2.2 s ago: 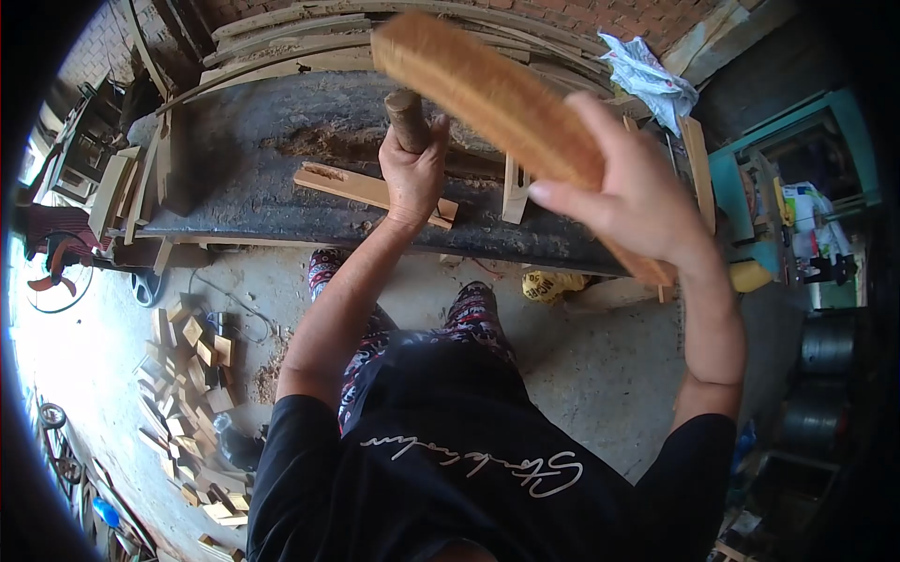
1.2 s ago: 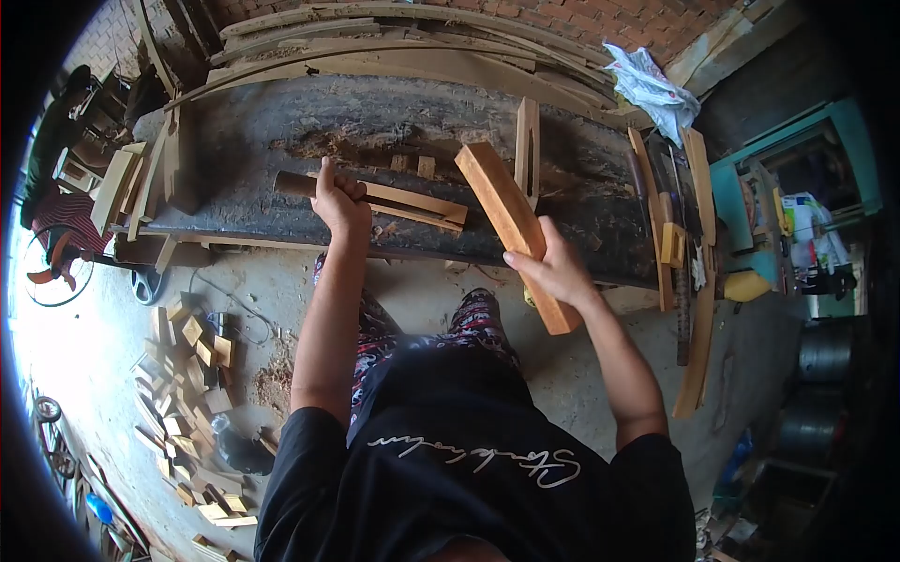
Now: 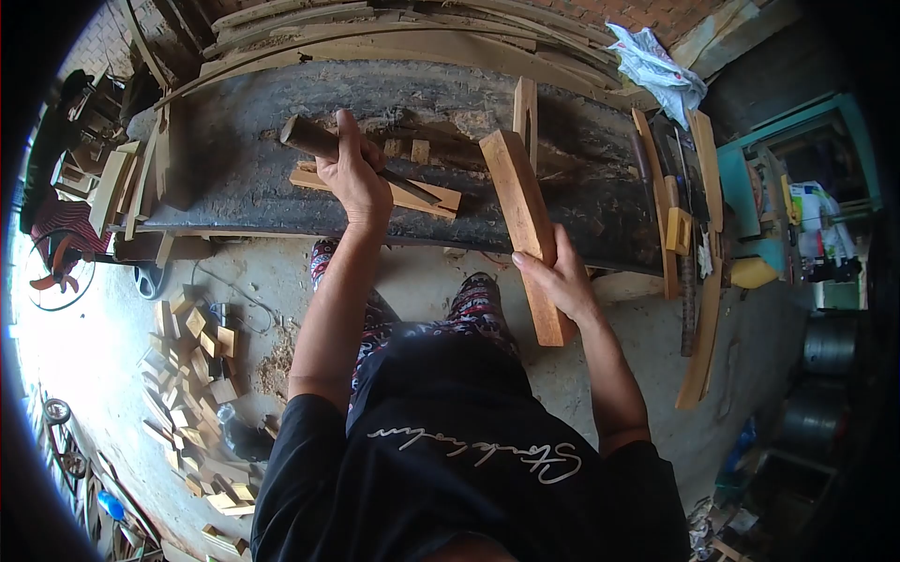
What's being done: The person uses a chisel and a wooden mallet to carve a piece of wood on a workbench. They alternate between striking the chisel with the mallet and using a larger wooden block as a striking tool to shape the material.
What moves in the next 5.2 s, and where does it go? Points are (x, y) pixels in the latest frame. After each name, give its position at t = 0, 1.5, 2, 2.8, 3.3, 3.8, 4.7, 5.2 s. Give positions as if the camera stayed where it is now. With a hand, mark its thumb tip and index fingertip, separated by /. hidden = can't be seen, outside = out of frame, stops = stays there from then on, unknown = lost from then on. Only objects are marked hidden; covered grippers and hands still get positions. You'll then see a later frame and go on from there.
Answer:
wooden-handled chisel: (357, 160) (369, 146) (392, 135) (381, 137) (367, 149) (383, 145) (430, 133) (428, 135)
wooden block mallet: (527, 232) (447, 91) (502, 85) (441, 136) (444, 108) (450, 75) (506, 131) (580, 123)
left hand: (342, 113)/(346, 142) (387, 115)/(379, 133) (418, 114)/(410, 124) (401, 104)/(394, 122) (385, 109)/(372, 131) (401, 110)/(387, 130) (459, 112)/(440, 102) (452, 112)/(437, 122)
right hand: (517, 254)/(534, 231) (457, 174)/(480, 98) (448, 143)/(460, 51) (444, 163)/(457, 87) (414, 141)/(442, 70) (369, 120)/(391, 17) (505, 176)/(528, 100) (524, 145)/(545, 83)

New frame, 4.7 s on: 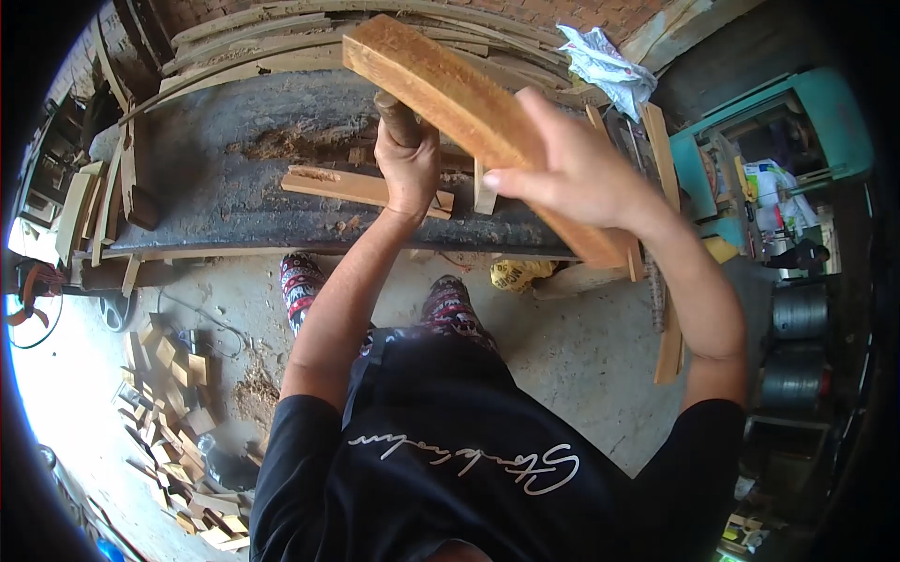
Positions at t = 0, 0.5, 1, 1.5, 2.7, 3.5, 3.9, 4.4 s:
wooden-handled chisel: (405, 135) (403, 138) (428, 134) (423, 138) (334, 178) (246, 148) (291, 143) (351, 163)
wooden block mallet: (489, 126) (559, 116) (566, 101) (491, 125) (490, 255) (470, 237) (451, 209) (455, 140)
left hand: (433, 114)/(414, 105) (426, 114)/(412, 125) (455, 122)/(436, 111) (453, 127)/(434, 111) (297, 136)/(320, 166) (256, 111)/(258, 142) (317, 127)/(311, 125) (379, 146)/(357, 142)
right hand: (493, 166)/(506, 99) (514, 136)/(525, 83) (495, 128)/(502, 64) (503, 176)/(523, 119) (479, 282)/(495, 259) (456, 269)/(474, 244) (449, 257)/(466, 209) (449, 226)/(489, 138)

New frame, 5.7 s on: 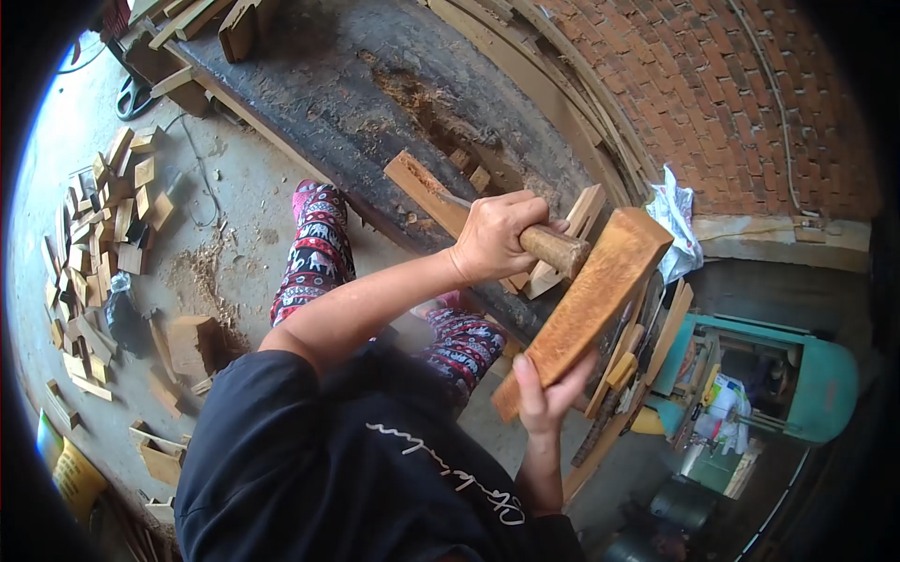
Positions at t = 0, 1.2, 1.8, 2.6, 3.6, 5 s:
wooden-handled chisel: (509, 229) (529, 212) (474, 108) (459, 194) (386, 253) (525, 282)
wooden block mallet: (584, 312) (494, 328) (579, 328) (607, 338) (607, 338) (593, 335)
left hand: (559, 230)/(534, 228) (568, 212)/(545, 206) (497, 47)/(486, 82) unknown
right hand: (541, 364)/(586, 332) (476, 339)/(502, 319) (557, 332)/(580, 335) (741, 484)/(771, 483) (670, 547)/(709, 552) (578, 334)/(590, 339)

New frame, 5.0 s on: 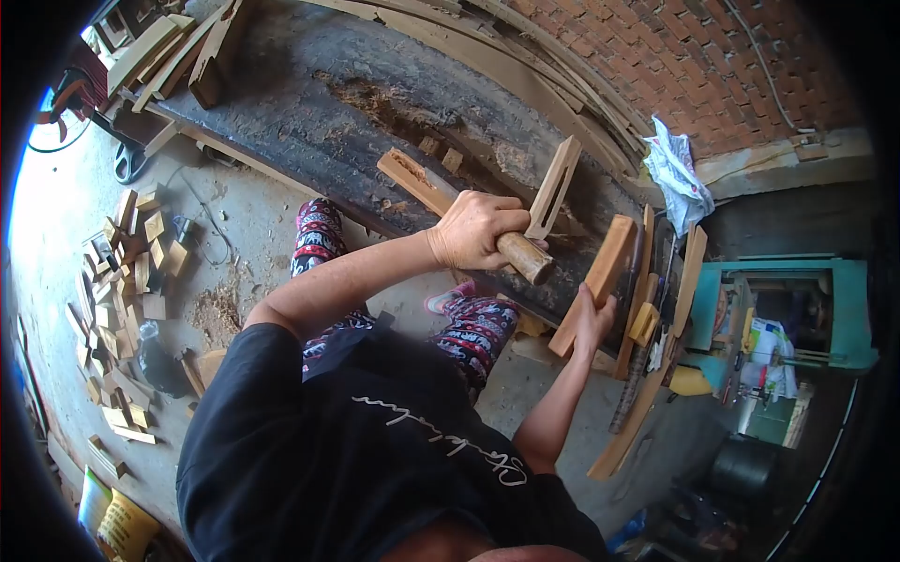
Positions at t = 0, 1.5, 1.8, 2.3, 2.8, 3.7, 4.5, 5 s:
wooden-handled chisel: (485, 229) (505, 222) (499, 224) (501, 209) (497, 207) (511, 222) (512, 204) (519, 225)
wooden block mallet: (593, 284) (603, 347) (596, 320) (604, 323) (585, 302) (608, 341) (608, 323) (609, 344)
left hand: (532, 252)/(508, 233) (548, 238)/(531, 225) (542, 239)/(528, 227) (546, 217)/(526, 209) (543, 221)/(520, 213) (560, 230)/(534, 225) (547, 212)/(539, 196) (557, 232)/(540, 219)
right hand: (581, 288)/(597, 293) (561, 340)/(591, 310) (558, 336)/(586, 300) (552, 332)/(596, 296) (551, 326)/(578, 294) (579, 350)/(610, 317) (575, 339)/(621, 304) (568, 343)/(610, 304)

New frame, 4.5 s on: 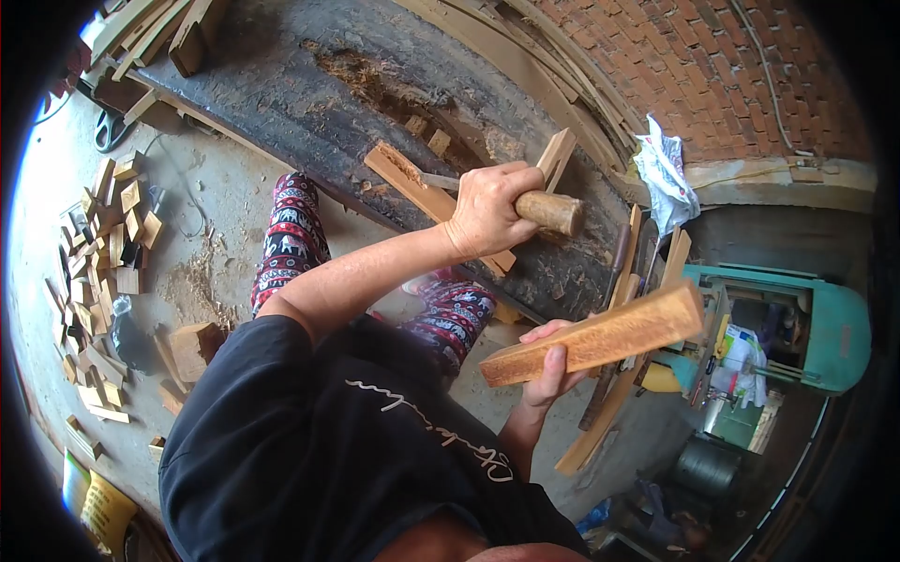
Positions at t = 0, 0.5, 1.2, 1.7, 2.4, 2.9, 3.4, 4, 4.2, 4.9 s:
wooden-handled chisel: (503, 200) (508, 222) (499, 236) (486, 233) (500, 202) (422, 91) (473, 161) (466, 200) (469, 219) (458, 227)
wooden block mallet: (595, 339) (594, 362) (557, 326) (575, 345) (562, 339) (541, 316) (604, 315) (548, 276) (605, 377) (551, 315)
left hand: (540, 212)/(533, 195) (548, 233)/(531, 218) (550, 255)/(523, 240) (533, 252)/(516, 238) (534, 211)/(521, 196) (469, 63)/(441, 93) (508, 161)/(495, 146) (525, 198)/(492, 194) (523, 220)/(492, 215) (515, 233)/(478, 228)
right hand: (558, 348)/(606, 313) (550, 351)/(596, 314) (523, 344)/(572, 315) (538, 354)/(578, 325) (536, 344)/(572, 318) (507, 339)/(541, 310) (552, 336)/(609, 299) (513, 323)/(564, 287) (518, 347)/(572, 315) (512, 340)/(561, 309)

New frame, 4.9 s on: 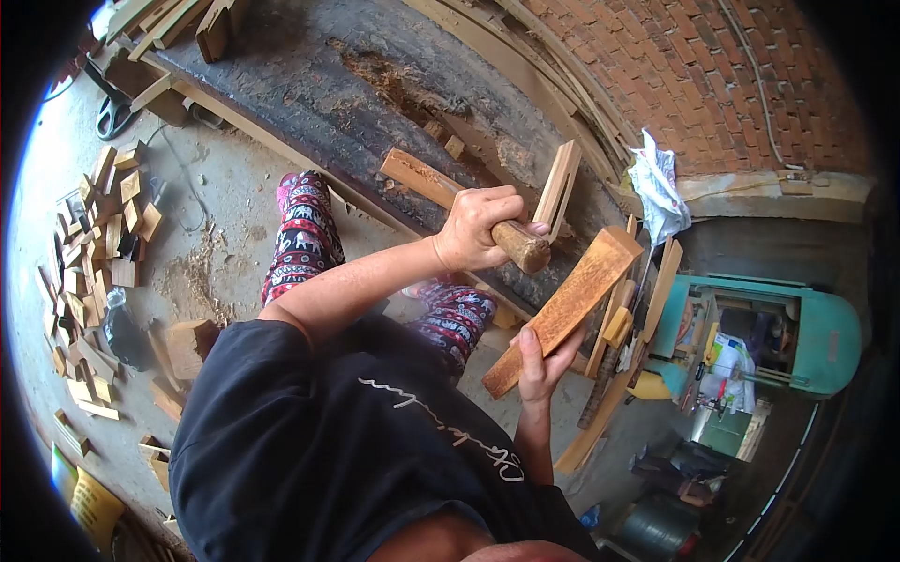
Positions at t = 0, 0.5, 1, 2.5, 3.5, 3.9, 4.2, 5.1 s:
wooden-handled chisel: (489, 225) (499, 213) (492, 198) (500, 110) (504, 107) (464, 96) (434, 74) (466, 181)
wooden block mallet: (565, 309) (578, 313) (610, 304) (561, 292) (662, 227) (562, 238) (500, 260) (615, 302)
left hand: (541, 232)/(508, 226) (555, 212)/(522, 208) (546, 191)/(512, 191) (552, 101)/(531, 104) (546, 105)/(521, 108) (502, 77)/(473, 90) (472, 49)/(443, 68) (508, 179)/(478, 176)
right hand: (530, 332)/(573, 305) (549, 328)/(588, 300) (577, 322)/(625, 287) (548, 309)/(574, 284) (660, 212)/(663, 171) (549, 255)/(565, 226) (489, 266)/(505, 250) (522, 313)/(566, 267)

